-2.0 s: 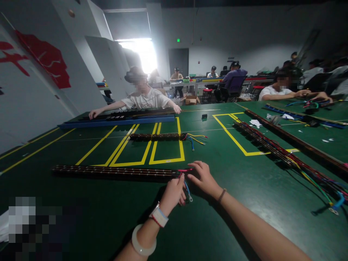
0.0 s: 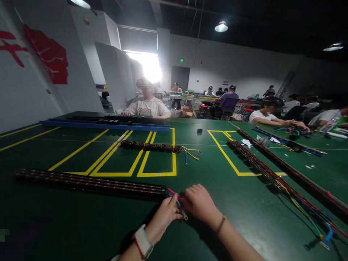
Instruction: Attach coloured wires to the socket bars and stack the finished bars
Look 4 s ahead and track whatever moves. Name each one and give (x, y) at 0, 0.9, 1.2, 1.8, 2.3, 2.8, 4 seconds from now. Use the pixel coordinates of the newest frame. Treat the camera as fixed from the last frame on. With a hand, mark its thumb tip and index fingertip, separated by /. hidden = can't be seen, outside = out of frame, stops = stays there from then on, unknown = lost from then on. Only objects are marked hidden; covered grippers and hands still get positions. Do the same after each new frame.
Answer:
long dark socket bar with red and blue wires: (94, 184) (97, 183) (98, 183) (95, 185) (95, 182) (159, 159) (167, 156)
left hand: (179, 193)/(182, 201) (176, 193)/(179, 200) (178, 195)/(175, 208) (183, 218)/(179, 230) (179, 216)/(175, 228) (180, 215)/(174, 226) (179, 209)/(175, 220)
right hand: (183, 200)/(187, 201) (183, 187)/(189, 190) (182, 187)/(188, 190) (165, 195)/(169, 187) (163, 185)/(167, 179) (208, 160)/(209, 157) (258, 169)/(264, 167)

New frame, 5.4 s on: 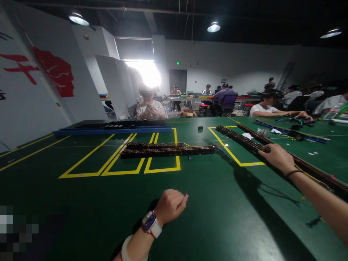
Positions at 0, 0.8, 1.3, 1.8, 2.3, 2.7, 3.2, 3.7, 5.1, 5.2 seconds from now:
dark socket bar with yellow and green wires: (244, 141) (147, 176) (139, 183) stops
left hand: (186, 197)/(182, 207) (189, 205)/(183, 214) (189, 202)/(185, 214) (190, 190)/(197, 203) (183, 186)/(187, 188) (185, 188)/(187, 191) (184, 186)/(188, 189) (187, 187)/(189, 192) (188, 194)/(184, 206) (188, 193)/(184, 207)
right hand: (258, 151)/(262, 151) (170, 182)/(172, 178) (172, 177)/(172, 169) (185, 186)/(186, 187) (184, 192)/(182, 191) (190, 197)/(187, 194) (191, 195)/(187, 193) (191, 177)/(190, 179) (181, 198)/(179, 177) (182, 198)/(180, 179)

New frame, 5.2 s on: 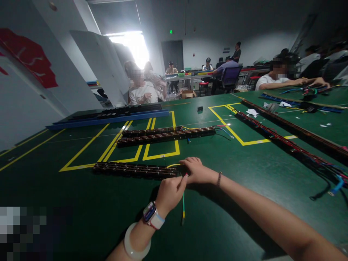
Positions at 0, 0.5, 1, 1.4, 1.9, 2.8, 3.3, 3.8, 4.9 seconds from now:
left hand: (187, 178)/(184, 191) (186, 173)/(190, 177) unknown
right hand: (182, 182)/(179, 163) (187, 170)/(187, 170) (180, 182)/(178, 179) (189, 183)/(187, 180) (191, 164)/(192, 168) (188, 162)/(183, 159) (189, 162)/(184, 160) (181, 179)/(177, 161) (187, 183)/(180, 177)

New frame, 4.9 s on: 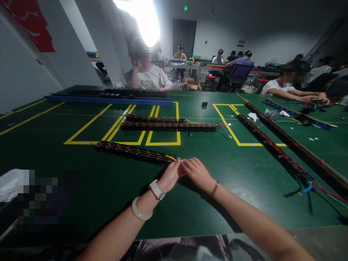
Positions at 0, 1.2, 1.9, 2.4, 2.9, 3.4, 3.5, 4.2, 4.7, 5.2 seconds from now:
left hand: (182, 159)/(187, 161) (183, 160)/(187, 165) (185, 161)/(186, 167) (184, 165)/(179, 172) (184, 165)/(178, 172) (186, 165)/(182, 176) (186, 163)/(184, 176) (180, 158)/(188, 161) stops
right hand: (185, 170)/(179, 165) (192, 152)/(192, 155) (193, 154)/(191, 149) (192, 155)/(189, 152) (189, 157)/(186, 151) (183, 165)/(182, 159) (185, 162)/(185, 162) (186, 168)/(182, 167) (188, 168)/(188, 167) (191, 154)/(190, 155)

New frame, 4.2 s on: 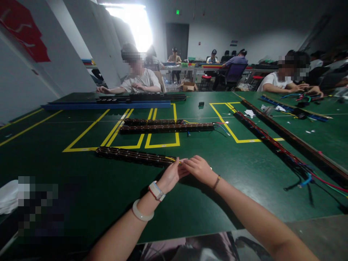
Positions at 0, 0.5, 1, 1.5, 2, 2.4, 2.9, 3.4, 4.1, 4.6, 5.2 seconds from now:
left hand: (180, 158)/(187, 161) (180, 159)/(187, 161) (181, 159)/(187, 163) (185, 161)/(189, 165) (184, 165)/(180, 173) (183, 166)/(178, 171) (192, 176)/(188, 180) (191, 169)/(187, 179) (184, 161)/(187, 161) (179, 157)/(186, 156) (181, 159)/(187, 160)
right hand: (186, 168)/(182, 167) (188, 168)/(188, 167) (191, 154)/(190, 155) (187, 153)/(188, 155) (188, 155)/(186, 154) (188, 157)/(186, 156) (180, 168)/(179, 153) (185, 165)/(184, 162) (188, 162)/(183, 161) (186, 166)/(180, 161) (187, 164)/(185, 164)

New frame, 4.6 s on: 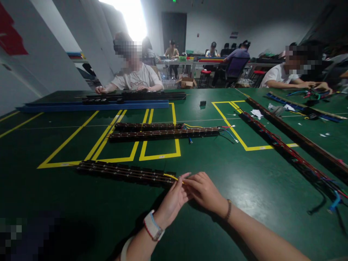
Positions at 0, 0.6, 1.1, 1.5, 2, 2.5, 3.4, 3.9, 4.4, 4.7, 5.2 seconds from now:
left hand: (182, 177)/(190, 173) (184, 178)/(191, 178) (185, 181)/(189, 178) (187, 184)/(190, 180) (192, 186)/(192, 188) (187, 190)/(184, 180) (178, 179)/(181, 176) stops
right hand: (190, 188)/(182, 181) (191, 184)/(188, 183) (192, 174)/(190, 176) (188, 164)/(186, 164) (197, 180)/(195, 176) (201, 184)/(198, 182) (195, 184)/(192, 181) stops

